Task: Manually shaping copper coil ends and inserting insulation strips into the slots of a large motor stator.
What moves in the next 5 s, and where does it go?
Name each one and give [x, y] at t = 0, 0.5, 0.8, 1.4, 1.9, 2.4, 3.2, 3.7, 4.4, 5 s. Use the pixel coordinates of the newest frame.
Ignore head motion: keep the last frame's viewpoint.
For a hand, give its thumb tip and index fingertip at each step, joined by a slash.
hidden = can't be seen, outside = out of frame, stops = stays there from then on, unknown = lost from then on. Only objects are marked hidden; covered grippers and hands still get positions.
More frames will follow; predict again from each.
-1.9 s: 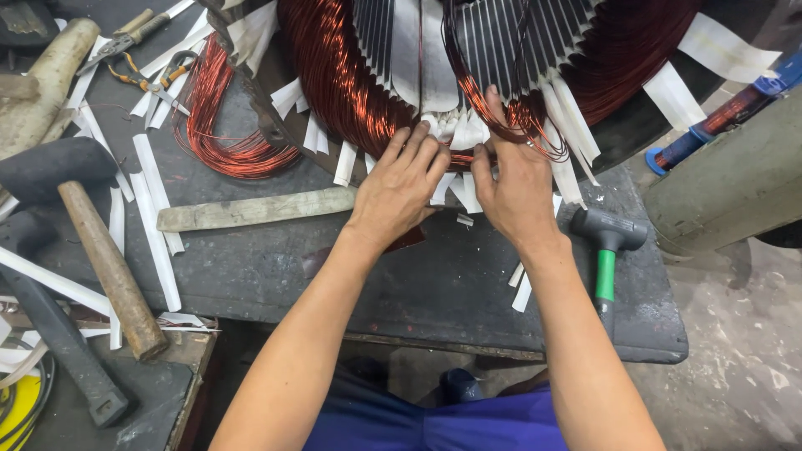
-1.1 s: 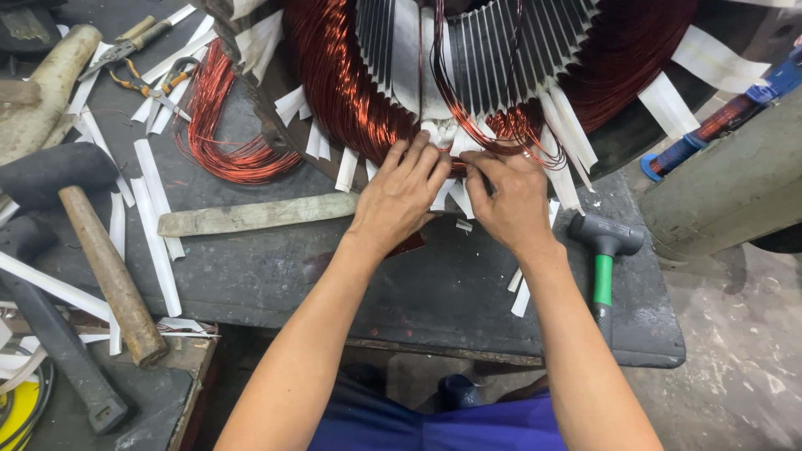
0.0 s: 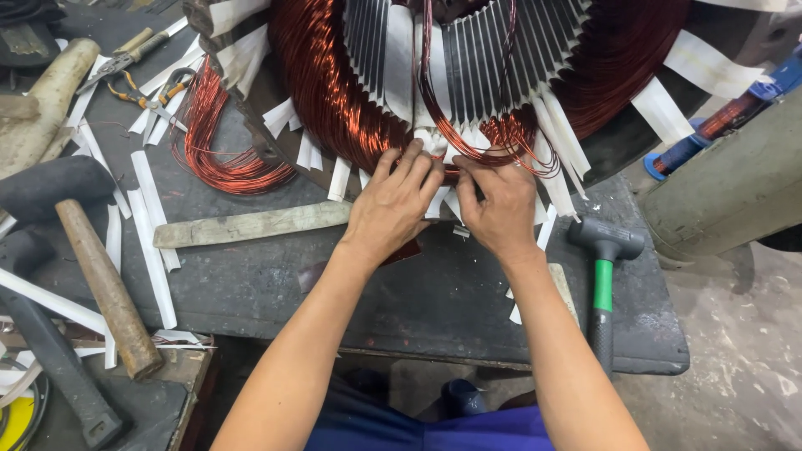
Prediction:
left hand: [422, 223]/[437, 169] [425, 221]/[435, 168] [423, 222]/[436, 167] [421, 224]/[436, 167] [432, 197]/[437, 167] [424, 188]/[437, 165] [426, 220]/[438, 165] [428, 218]/[439, 163] [425, 216]/[438, 164] [434, 218]/[439, 164]

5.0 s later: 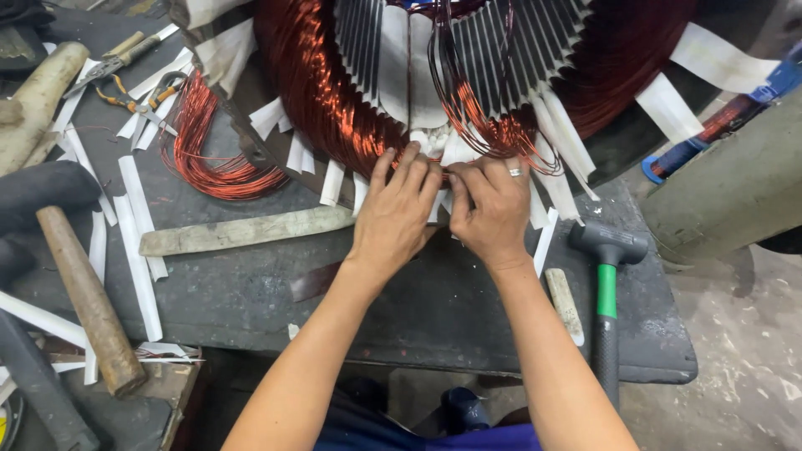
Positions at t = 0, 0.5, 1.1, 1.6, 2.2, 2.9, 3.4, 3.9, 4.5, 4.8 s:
loose copper wire coil bundle: [486, 148] [472, 163] [485, 152] [481, 158] [476, 160] [486, 161] [478, 169] [480, 142] [483, 152] [486, 146]
left hand: [430, 225]/[435, 169] [431, 221]/[435, 166] [430, 228]/[434, 169] [431, 227]/[435, 169] [427, 228]/[436, 169] [428, 226]/[433, 174] [430, 215]/[434, 169] [430, 222]/[433, 172] [435, 230]/[431, 168] [440, 201]/[431, 163]
right hand: [453, 172]/[449, 167] [454, 173]/[450, 164] [452, 173]/[448, 167] [451, 172]/[448, 169] [463, 176]/[461, 166] [465, 179]/[460, 165] [455, 225]/[448, 202] [443, 176]/[443, 152] [444, 186]/[439, 178] [443, 186]/[440, 180]

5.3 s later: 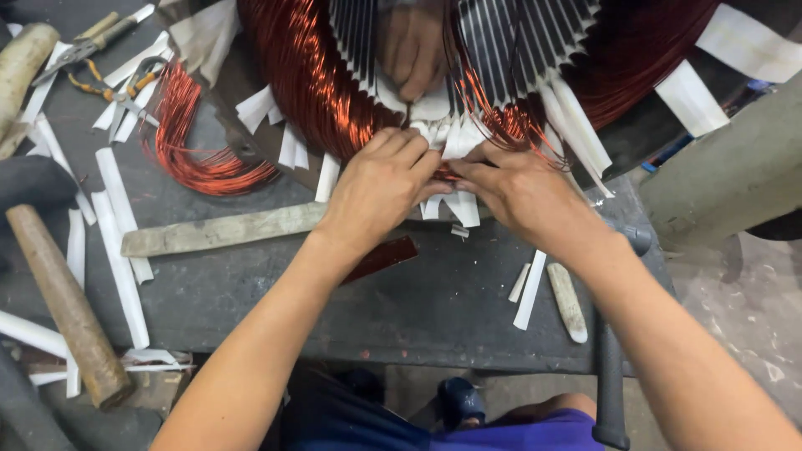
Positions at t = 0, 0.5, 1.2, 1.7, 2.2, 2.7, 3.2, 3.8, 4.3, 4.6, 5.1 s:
loose copper wire coil bundle: [494, 138] [498, 131] [499, 140] [494, 142] [489, 146] [485, 149] stops
left hand: [453, 190]/[429, 163] [453, 173]/[431, 159] [467, 172]/[429, 159] [456, 189]/[430, 164] [453, 240]/[439, 156] [428, 223]/[437, 158] [441, 212]/[435, 157] stops
right hand: [462, 186]/[458, 178] [468, 184]/[465, 180] [533, 184]/[467, 159] [477, 179]/[465, 159] stops

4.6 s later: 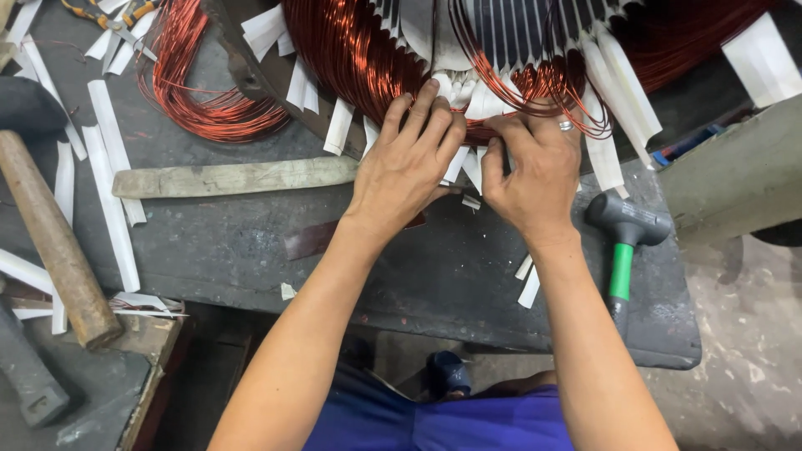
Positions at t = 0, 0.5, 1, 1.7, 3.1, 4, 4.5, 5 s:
loose copper wire coil bundle: [514, 106] [512, 113] [513, 113] [496, 122] [492, 116] [496, 126] stops
right hand: [496, 141]/[488, 123] [495, 140]/[488, 123] [496, 141]/[490, 122] [492, 141]/[490, 135] [494, 132]/[489, 120] [495, 143]/[494, 135] [500, 145]/[499, 151] [494, 175]/[488, 132]

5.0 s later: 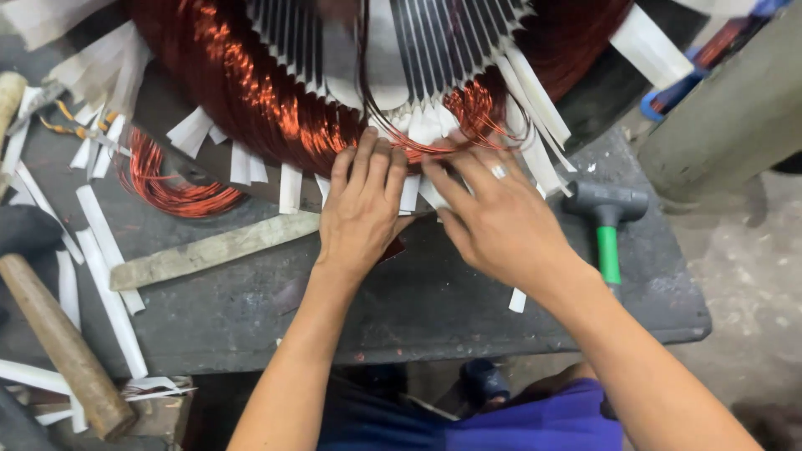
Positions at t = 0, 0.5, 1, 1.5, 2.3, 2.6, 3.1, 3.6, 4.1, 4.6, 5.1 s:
loose copper wire coil bundle: [434, 150] [426, 151] [411, 152] [417, 157] [415, 138] [429, 152] [437, 148] [436, 150] [439, 147] [434, 141] [445, 141]
left hand: [408, 212]/[400, 151] [383, 177]/[390, 155] [381, 175]/[389, 157] [384, 175]/[391, 160] [406, 184]/[396, 152] [387, 179]/[394, 153] [396, 187]/[394, 153] [392, 181]/[390, 149] [395, 178]/[392, 148] [411, 207]/[396, 155] [417, 195]/[392, 150]
right hand: [439, 203]/[422, 166] [436, 165]/[427, 134] [393, 156]/[398, 134] [404, 188]/[403, 144] [395, 156]/[399, 138] [399, 139]/[400, 74] [398, 234]/[377, 198] [404, 235]/[387, 208] [382, 238]/[363, 218] [405, 178]/[395, 152] [395, 166]/[385, 149]

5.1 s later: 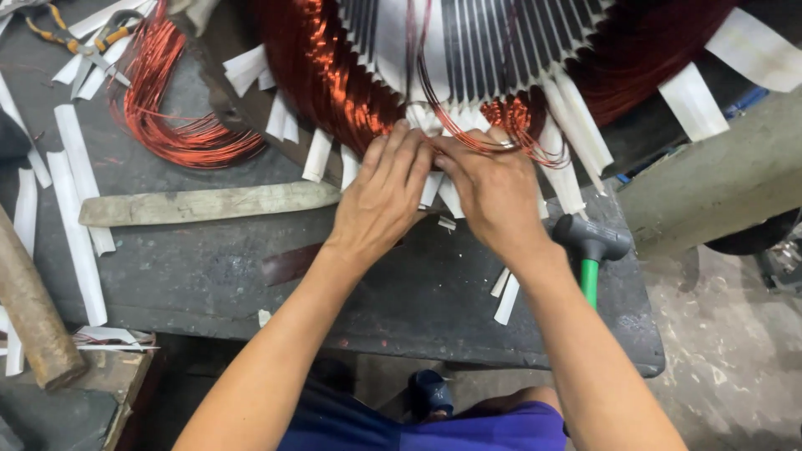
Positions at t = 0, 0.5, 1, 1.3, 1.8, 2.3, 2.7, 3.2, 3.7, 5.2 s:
loose copper wire coil bundle: [481, 145] [473, 149] [488, 134] [493, 134] [494, 134] [494, 137] [492, 138] [494, 131] [487, 136] [484, 145]
left hand: [434, 193]/[428, 142] [418, 215]/[424, 142] [415, 214]/[426, 146] [412, 216]/[428, 144] [419, 215]/[421, 153] [419, 216]/[425, 149] [428, 217]/[428, 143] [436, 217]/[429, 146] [432, 213]/[429, 146] [438, 171]/[428, 149]
right hand: [432, 158]/[425, 139] [437, 164]/[426, 151] [461, 169]/[453, 161] [455, 162]/[452, 162] [450, 165]/[454, 155] [456, 154]/[456, 154] [453, 153]/[457, 159] [454, 148]/[460, 161] [453, 149]/[454, 160] [455, 150]/[456, 156]

